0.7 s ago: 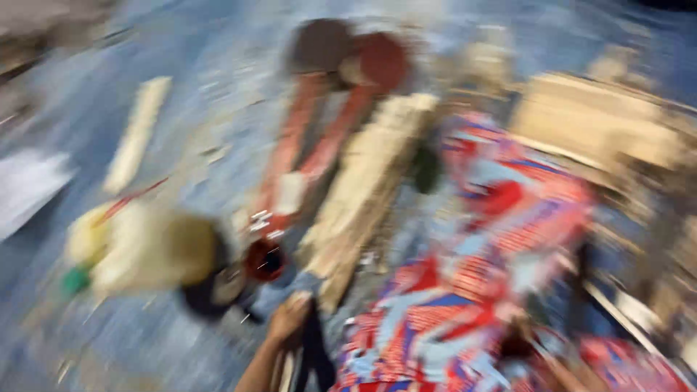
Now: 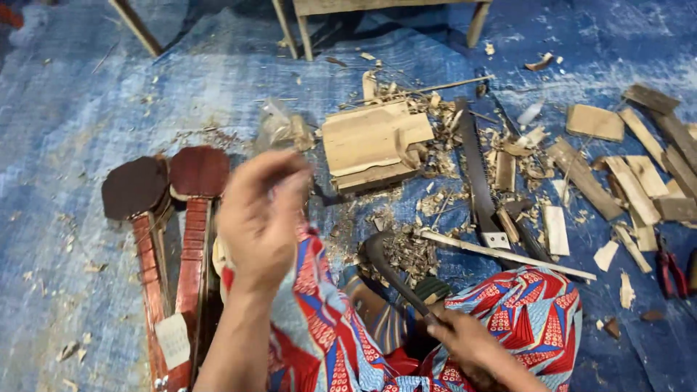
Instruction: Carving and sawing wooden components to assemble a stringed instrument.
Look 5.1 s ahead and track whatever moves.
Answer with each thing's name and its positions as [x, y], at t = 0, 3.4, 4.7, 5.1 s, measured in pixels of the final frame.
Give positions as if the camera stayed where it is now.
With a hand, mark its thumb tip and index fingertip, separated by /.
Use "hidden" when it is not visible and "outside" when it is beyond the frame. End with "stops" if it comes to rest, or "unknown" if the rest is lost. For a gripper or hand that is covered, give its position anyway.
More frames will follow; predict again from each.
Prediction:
curved billhook knife: [401, 281] hidden [473, 167] [470, 170]
flat bamboo strip: [506, 256] [467, 182] [462, 200] [458, 197]
left hand: [299, 180]/[294, 162] [474, 188]/[486, 180] [456, 200]/[467, 193] [454, 202]/[463, 197]

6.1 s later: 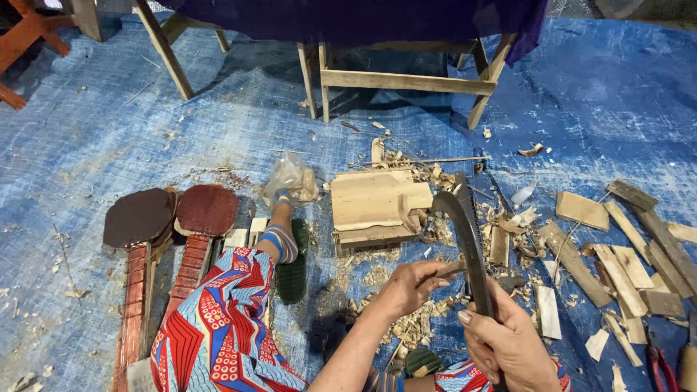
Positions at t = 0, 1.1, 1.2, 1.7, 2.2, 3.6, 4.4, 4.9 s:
curved billhook knife: [469, 253] [468, 252] [474, 249] [479, 255] [472, 257] [445, 278] [469, 275] [451, 300]
flat bamboo strip: [451, 268] [450, 269] [455, 268] [457, 270] [449, 269] [455, 253] [485, 249] [499, 273]
left hand: [439, 284]/[455, 272] [440, 282]/[457, 275] [445, 281]/[460, 268] [440, 282]/[456, 268] [436, 279]/[448, 263] [444, 255]/[441, 237] [380, 226]/[378, 218] [387, 229]/[385, 221]
right hand: [459, 316]/[461, 270] [458, 322]/[471, 267] [462, 326]/[477, 269] [465, 332]/[471, 279] [458, 333]/[465, 273] [449, 308]/[445, 310] [463, 296]/[464, 303] [448, 322]/[451, 323]

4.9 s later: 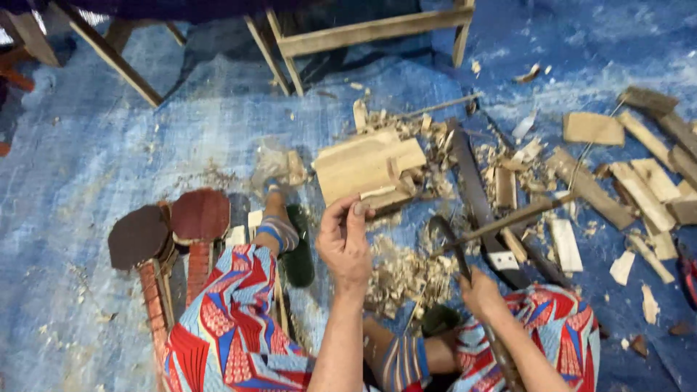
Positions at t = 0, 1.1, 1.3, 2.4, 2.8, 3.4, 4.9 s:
curved billhook knife: [458, 259] [461, 279] [450, 280] [398, 318] [414, 337] [417, 307] [463, 297]
flat bamboo strip: [503, 222] [490, 226] [496, 226] [550, 282] [544, 326] [447, 184] [471, 131]
long narrow bamboo strip: hidden hidden hidden [566, 304] [545, 342] [451, 175] [491, 125]
left hand: [356, 212]/[355, 204] [357, 212]/[347, 194] [368, 212]/[359, 194] [502, 308]/[498, 308] [520, 359]/[487, 339] [439, 219]/[440, 224] [484, 187]/[512, 169]
right hand: [458, 282]/[462, 281] [471, 331]/[476, 322] [463, 331]/[468, 323] outside/[437, 391] outside/[436, 386] [440, 367]/[447, 344] [472, 366]/[477, 356]

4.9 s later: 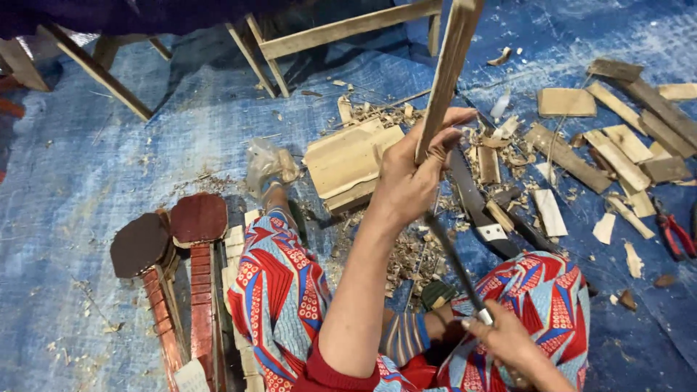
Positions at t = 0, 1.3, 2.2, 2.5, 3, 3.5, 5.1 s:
curved billhook knife: [454, 264] [435, 224] [428, 262] [436, 271] [436, 271] [436, 271] [508, 252]
flat bamboo strip: [441, 98] [490, 174] [490, 174] [490, 174] [494, 179] [432, 220] [393, 164]
long narrow bamboo strip: [450, 82] [408, 185] [400, 185] [456, 201] [500, 185] [439, 203] [574, 217]
left hand: [450, 140]/[472, 119] [436, 190]/[431, 175] [417, 158]/[419, 151] [409, 160]/[392, 145] [424, 170]/[422, 164] [403, 168]/[404, 155] [397, 168]/[398, 151]
right hand: [467, 325]/[472, 317] [493, 303]/[471, 310] [423, 275]/[425, 255] [444, 219]/[450, 212] [470, 216]/[473, 210] [464, 285]/[472, 285] [553, 261]/[505, 249]

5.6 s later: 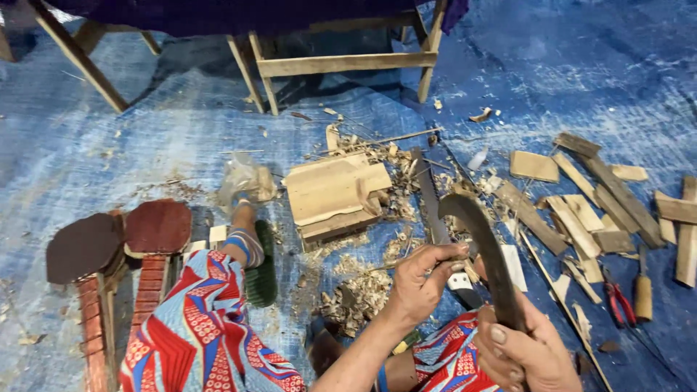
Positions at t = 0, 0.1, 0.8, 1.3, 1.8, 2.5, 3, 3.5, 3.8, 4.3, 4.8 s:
curved billhook knife: [490, 256] [489, 261] [451, 257] [446, 255] [445, 259] [444, 262] [431, 264] [418, 262] [424, 258] [409, 284] [400, 296]
flat bamboo strip: [460, 256] [459, 259] [426, 258] [424, 251] [434, 260] [427, 261] [418, 272] [410, 271] [411, 260] [411, 248] [382, 260]
left hand: [453, 263]/[462, 251] [462, 267]/[464, 256] [443, 268]/[438, 267] [439, 265]/[432, 266] [433, 266]/[433, 257] [430, 268]/[432, 261] [422, 269]/[423, 262] [413, 263]/[411, 264] [409, 270]/[409, 253] [399, 247]/[402, 234] [324, 198]/[335, 184]
right hand: [490, 332]/[476, 266] [486, 330]/[474, 270] [452, 315]/[441, 269] [447, 315]/[438, 274] [442, 318]/[436, 272] [440, 322]/[432, 279] [429, 323]/[419, 280] [419, 311]/[424, 259] [420, 308]/[423, 255] [396, 296]/[397, 261] [388, 313]/[385, 274]

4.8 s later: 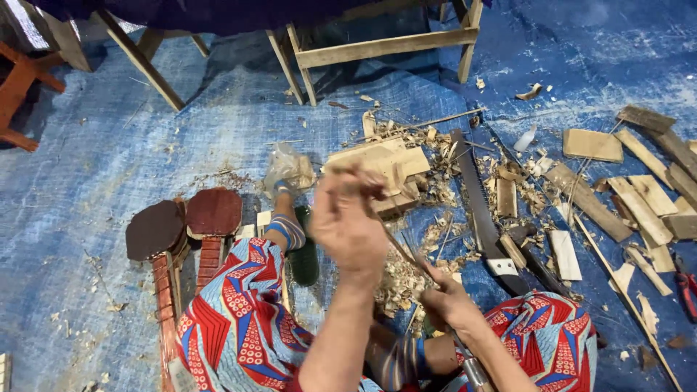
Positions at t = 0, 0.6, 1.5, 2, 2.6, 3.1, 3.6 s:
curved billhook knife: [430, 283] [508, 280] [517, 237] [507, 241] [503, 244] stops
flat bamboo strip: [390, 237] [314, 219] [486, 251] [494, 262] [490, 260] [487, 258] [485, 257]
thin bamboo sliver: hidden [557, 104] [548, 206] stops
left hand: [346, 183]/[356, 170] [226, 160]/[242, 140] [473, 258]/[485, 249] [486, 265]/[491, 255] stops
right hand: [418, 300]/[416, 262] [509, 302]/[499, 290] [505, 306]/[498, 251] [497, 306]/[492, 266] [491, 306]/[487, 267] stops

